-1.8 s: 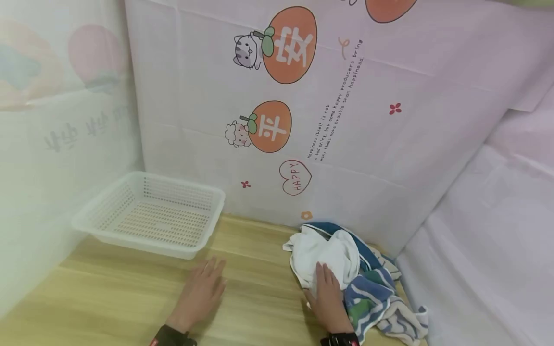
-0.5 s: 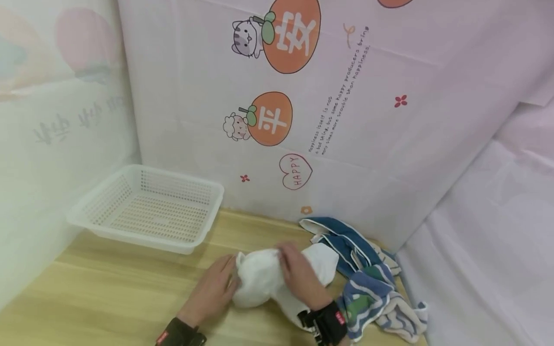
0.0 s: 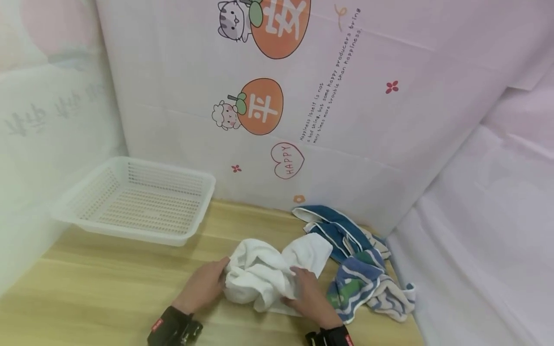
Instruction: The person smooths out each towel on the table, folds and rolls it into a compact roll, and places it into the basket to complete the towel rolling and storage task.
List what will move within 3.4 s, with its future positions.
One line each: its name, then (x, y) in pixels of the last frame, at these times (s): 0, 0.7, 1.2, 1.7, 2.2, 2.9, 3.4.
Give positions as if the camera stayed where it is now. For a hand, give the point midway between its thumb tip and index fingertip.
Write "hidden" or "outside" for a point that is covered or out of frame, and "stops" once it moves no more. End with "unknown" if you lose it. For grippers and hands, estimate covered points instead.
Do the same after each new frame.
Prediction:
white towel: (272, 273) (266, 277) (264, 279) (271, 286) (270, 270) (283, 260) (284, 238)
left hand: (234, 271) (209, 257) (293, 270) (264, 272) (243, 230) (217, 206) (218, 166)
right hand: (290, 282) (310, 275) (296, 276) (305, 278) (338, 246) (394, 238) (416, 221)

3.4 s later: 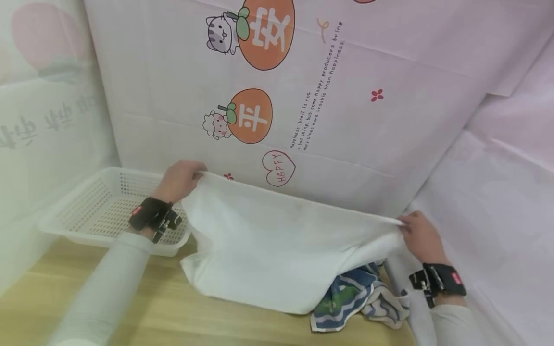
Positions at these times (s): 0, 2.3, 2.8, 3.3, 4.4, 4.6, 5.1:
white towel: (275, 245) (273, 286) (268, 285) (271, 284) (272, 283) (273, 287) (277, 284)
left hand: (209, 174) (196, 296) (195, 294) (196, 294) (222, 250) (231, 234) (230, 224)
right hand: (406, 225) (378, 262) (362, 268) (379, 252) (367, 248) (366, 246) (366, 256)

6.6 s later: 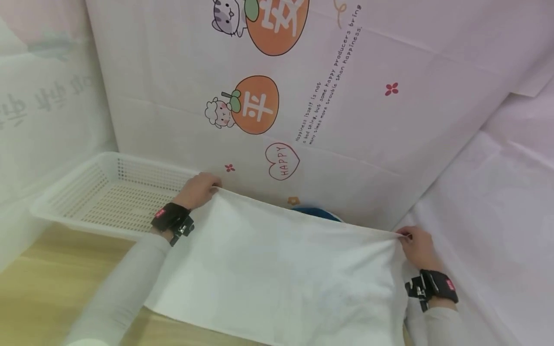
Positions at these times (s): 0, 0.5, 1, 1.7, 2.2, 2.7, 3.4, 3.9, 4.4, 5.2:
white towel: (281, 272) (279, 284) (278, 297) (278, 302) (278, 300) (280, 293) (281, 295) (284, 296) (306, 302) (269, 297)
left hand: (224, 189) (213, 203) (189, 245) (170, 281) (195, 267) (193, 266) (174, 273) (192, 268) (215, 279) (249, 274)
right hand: (404, 237) (400, 261) (412, 307) outside (405, 309) (407, 278) (399, 316) (409, 310) (445, 286) (313, 256)

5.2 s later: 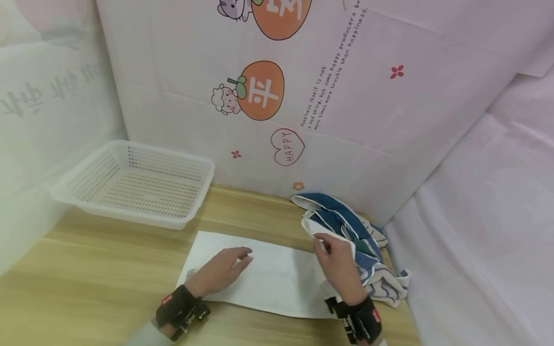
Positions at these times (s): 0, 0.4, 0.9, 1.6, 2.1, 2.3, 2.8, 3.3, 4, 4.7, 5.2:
white towel: (277, 277) (274, 274) (273, 271) (259, 262) (250, 272) (250, 272) (251, 263) (259, 250) (260, 252) (255, 251) (256, 253)
left hand: (257, 256) (261, 263) (260, 267) (241, 232) (199, 256) (219, 266) (227, 263) (237, 234) (254, 258) (248, 288) (245, 280)
right hand: (318, 239) (258, 264) (254, 279) (291, 273) (291, 279) (290, 281) (290, 277) (292, 278) (273, 304) (260, 295) (269, 296)

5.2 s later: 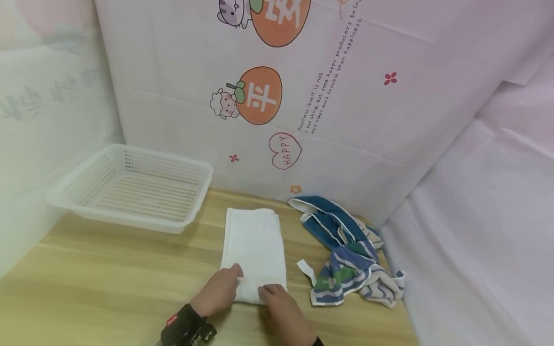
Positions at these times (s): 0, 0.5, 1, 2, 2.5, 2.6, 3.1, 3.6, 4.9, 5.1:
left hand: (244, 283) (251, 284) (246, 273) (252, 266) (254, 267) (252, 270) (248, 267) (250, 266) (252, 267) (253, 270)
right hand: (268, 298) (269, 284) (270, 276) (270, 270) (269, 263) (268, 262) (266, 271) (262, 259) (256, 264) (256, 267)

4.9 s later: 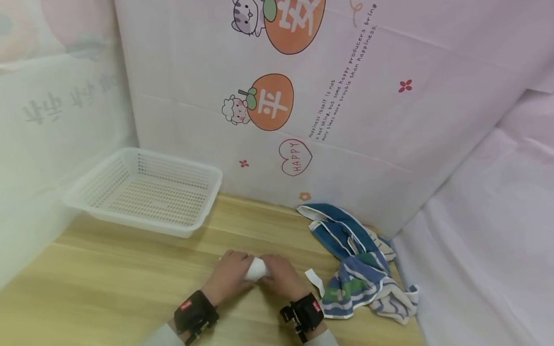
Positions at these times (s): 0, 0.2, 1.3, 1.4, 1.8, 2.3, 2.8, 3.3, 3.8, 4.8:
white towel: (255, 269) (256, 272) (234, 253) (222, 236) (167, 176) (140, 170) (133, 182) (131, 188) (125, 191) (125, 191)
left hand: (259, 274) (260, 277) (233, 257) (220, 243) (164, 189) (135, 177) (125, 190) (133, 177) (211, 174) (259, 240)
right hand: (263, 271) (263, 274) (239, 249) (234, 231) (198, 220) (192, 233) (193, 233) (193, 232) (239, 228) (337, 232)

